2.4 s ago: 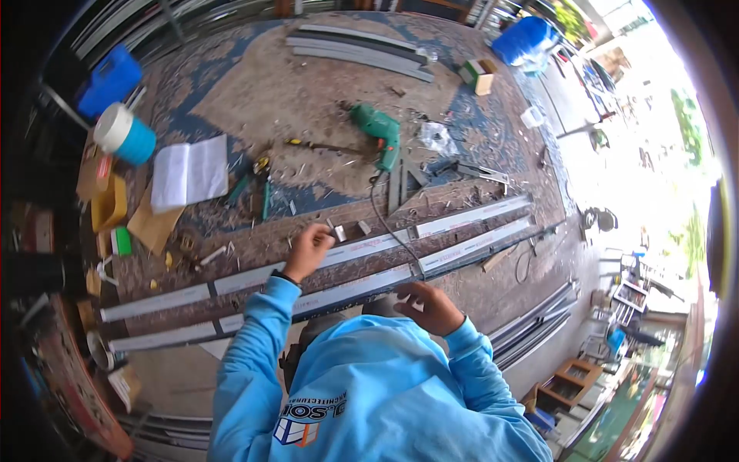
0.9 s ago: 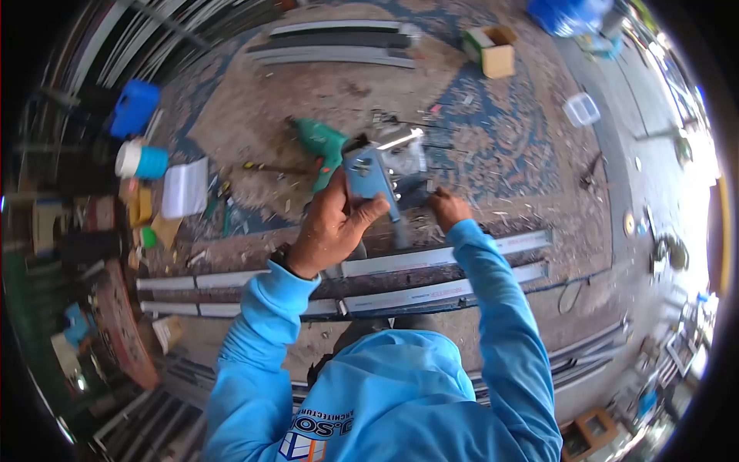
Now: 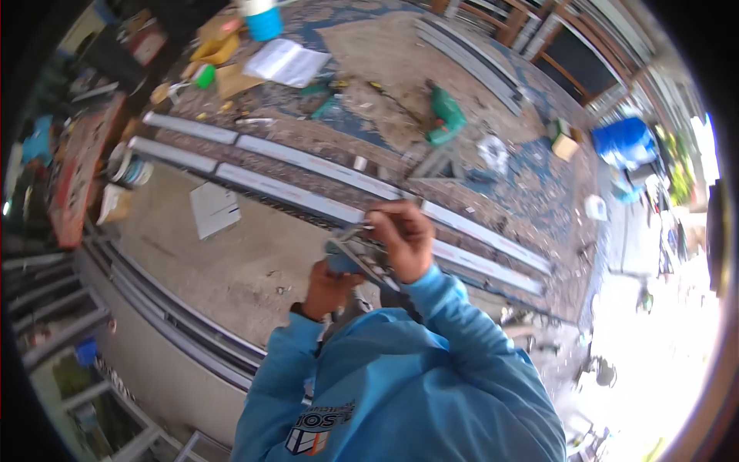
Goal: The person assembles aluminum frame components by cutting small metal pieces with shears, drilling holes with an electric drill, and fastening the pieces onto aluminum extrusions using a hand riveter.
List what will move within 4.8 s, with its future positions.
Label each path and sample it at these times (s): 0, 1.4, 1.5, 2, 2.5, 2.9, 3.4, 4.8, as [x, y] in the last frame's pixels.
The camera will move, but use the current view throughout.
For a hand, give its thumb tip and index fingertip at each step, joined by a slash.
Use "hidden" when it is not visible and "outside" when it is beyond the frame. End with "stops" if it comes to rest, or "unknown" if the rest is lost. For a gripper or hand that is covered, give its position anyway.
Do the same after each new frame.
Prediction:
hand riveter: [356, 256] [320, 178] [331, 174] [324, 137] [297, 150] stops
adjustable wrench with yellow handle: hidden hidden hidden hidden hidden [495, 280] [473, 259] [569, 411]
small metal rivet pin: [367, 226] [337, 140] [344, 137] hidden hidden hidden [464, 337] hidden
left hand: [361, 275]/[359, 263] [325, 182]/[326, 173] [323, 183]/[324, 173] [326, 143]/[321, 126] [433, 300]/[437, 288] [437, 318]/[437, 309] [459, 259]/[465, 253] [542, 417]/[539, 409]
right hand: [374, 220]/[373, 213] [345, 137]/[341, 139] [351, 132]/[349, 135] [443, 196]/[437, 201] [441, 303]/[437, 307] [449, 346]/[445, 345] [463, 342]/[460, 342] [522, 414]/[519, 410]

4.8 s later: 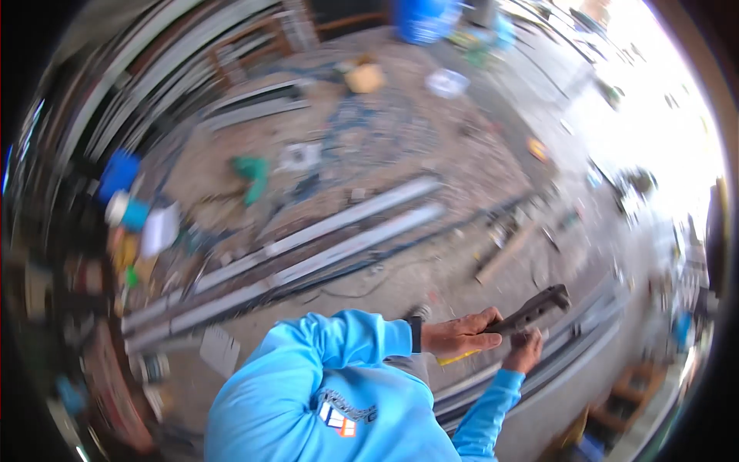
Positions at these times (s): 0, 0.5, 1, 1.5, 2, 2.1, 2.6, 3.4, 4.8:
hand riveter: [195, 282] [195, 282] [195, 282] [195, 282] [197, 285] [209, 284] [200, 266] [209, 263] [223, 202]
adjustable wrench with yellow handle: [522, 316] [157, 341] [138, 334] [138, 316] [130, 318] [130, 318] [135, 298] [146, 269] [177, 218]
small metal rivet pin: hidden hidden [117, 316] [126, 297] hidden hidden hidden hidden hidden
left hand: [495, 347]/[497, 334] [181, 345]/[177, 337] [162, 340]/[154, 330] [165, 324]/[158, 315] [153, 315]/[156, 312] [154, 316]/[157, 314] [157, 297]/[157, 294] [170, 276]/[167, 275] [198, 232]/[197, 231]
right hand: [534, 331]/[529, 329] [221, 292]/[224, 297] [112, 307]/[117, 308] [124, 290]/[126, 289] [177, 284]/[171, 274] [194, 277]/[185, 267] [180, 272]/[192, 270] [188, 269]/[198, 260] [198, 211]/[207, 202]

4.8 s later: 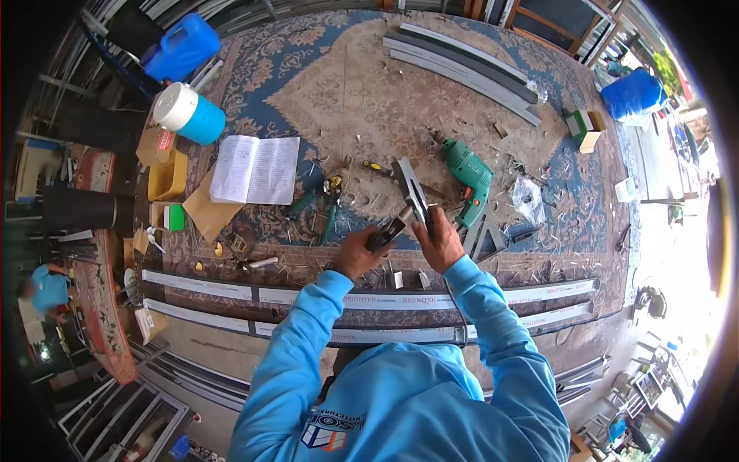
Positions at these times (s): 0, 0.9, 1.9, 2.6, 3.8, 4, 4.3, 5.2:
hand riveter: [413, 194] [401, 187] [397, 195] [419, 271] [488, 430] [500, 427] [526, 409] [341, 381]
adjustable wrench with yellow handle: [387, 233] [364, 239] [368, 240] [244, 383] [494, 317] [533, 307] hidden hidden
left hand: [393, 249]/[381, 239] [355, 267]/[347, 242] [378, 259]/[370, 239] [251, 412]/[237, 414] [490, 328]/[486, 319] [528, 325]/[529, 312] [534, 413]/[542, 396] [346, 417]/[334, 416]
right hand: [415, 224]/[428, 212] [405, 220]/[420, 207] [405, 225]/[417, 213] [433, 276]/[420, 287] [492, 434]/[483, 439] [504, 432]/[496, 436] [528, 421]/[527, 412] [494, 357]/[499, 350]

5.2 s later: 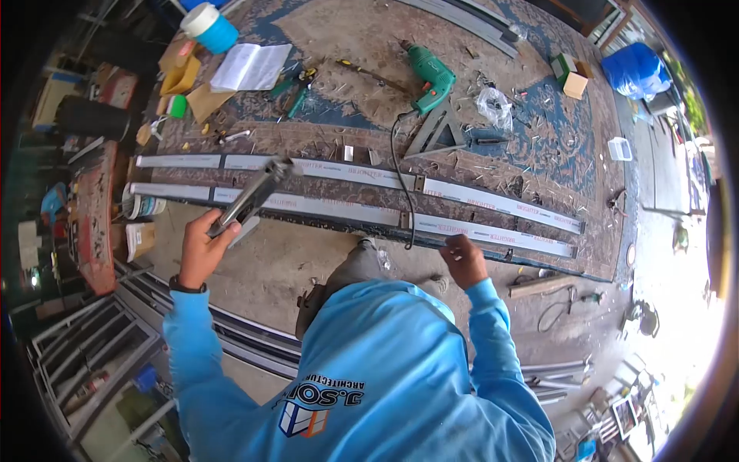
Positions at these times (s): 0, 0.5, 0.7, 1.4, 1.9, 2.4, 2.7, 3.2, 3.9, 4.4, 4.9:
hand riveter: [252, 199] [332, 85] [335, 98] stops
green electric drill: [431, 74] [431, 74] [431, 74] [366, 55] [359, 188] [380, 211] [388, 216] [387, 213] [381, 227] [369, 135] [430, 75]
left hand: [238, 225]/[229, 226] [318, 99]/[314, 93] [389, 101]/[379, 76] [355, 69]/[362, 69] [332, 205]/[344, 182] [360, 223]/[382, 189] [382, 230]/[397, 190] [391, 228]/[398, 189] [384, 246]/[392, 200] [382, 149]/[390, 107] [434, 106]/[437, 79]
right hand: [442, 252]/[450, 245] [415, 232]/[425, 229] [400, 229]/[407, 228] [407, 233]/[409, 209] [406, 235]/[412, 211] [407, 235]/[412, 212] [408, 235]/[412, 212] [408, 234]/[412, 212] [408, 234]/[412, 212] [408, 233]/[412, 209] [429, 256]/[450, 235]

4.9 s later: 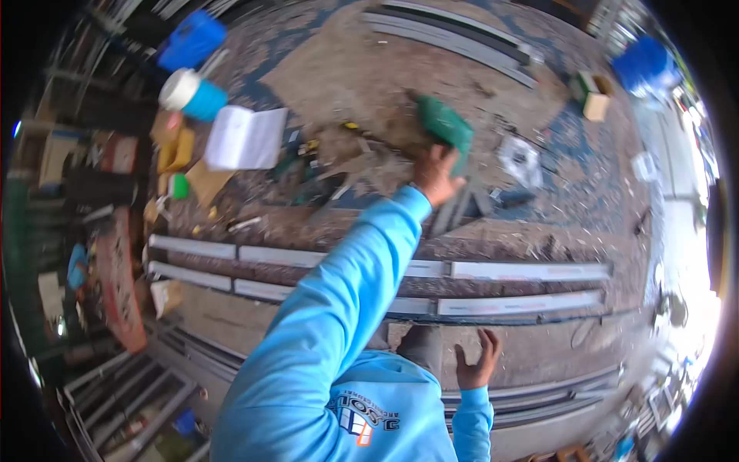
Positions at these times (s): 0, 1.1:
hand riveter: [346, 179] [274, 290]
left hand: [457, 178]/[456, 146] [275, 302]/[267, 303]
right hand: [460, 347]/[481, 328] [514, 167]/[519, 156]

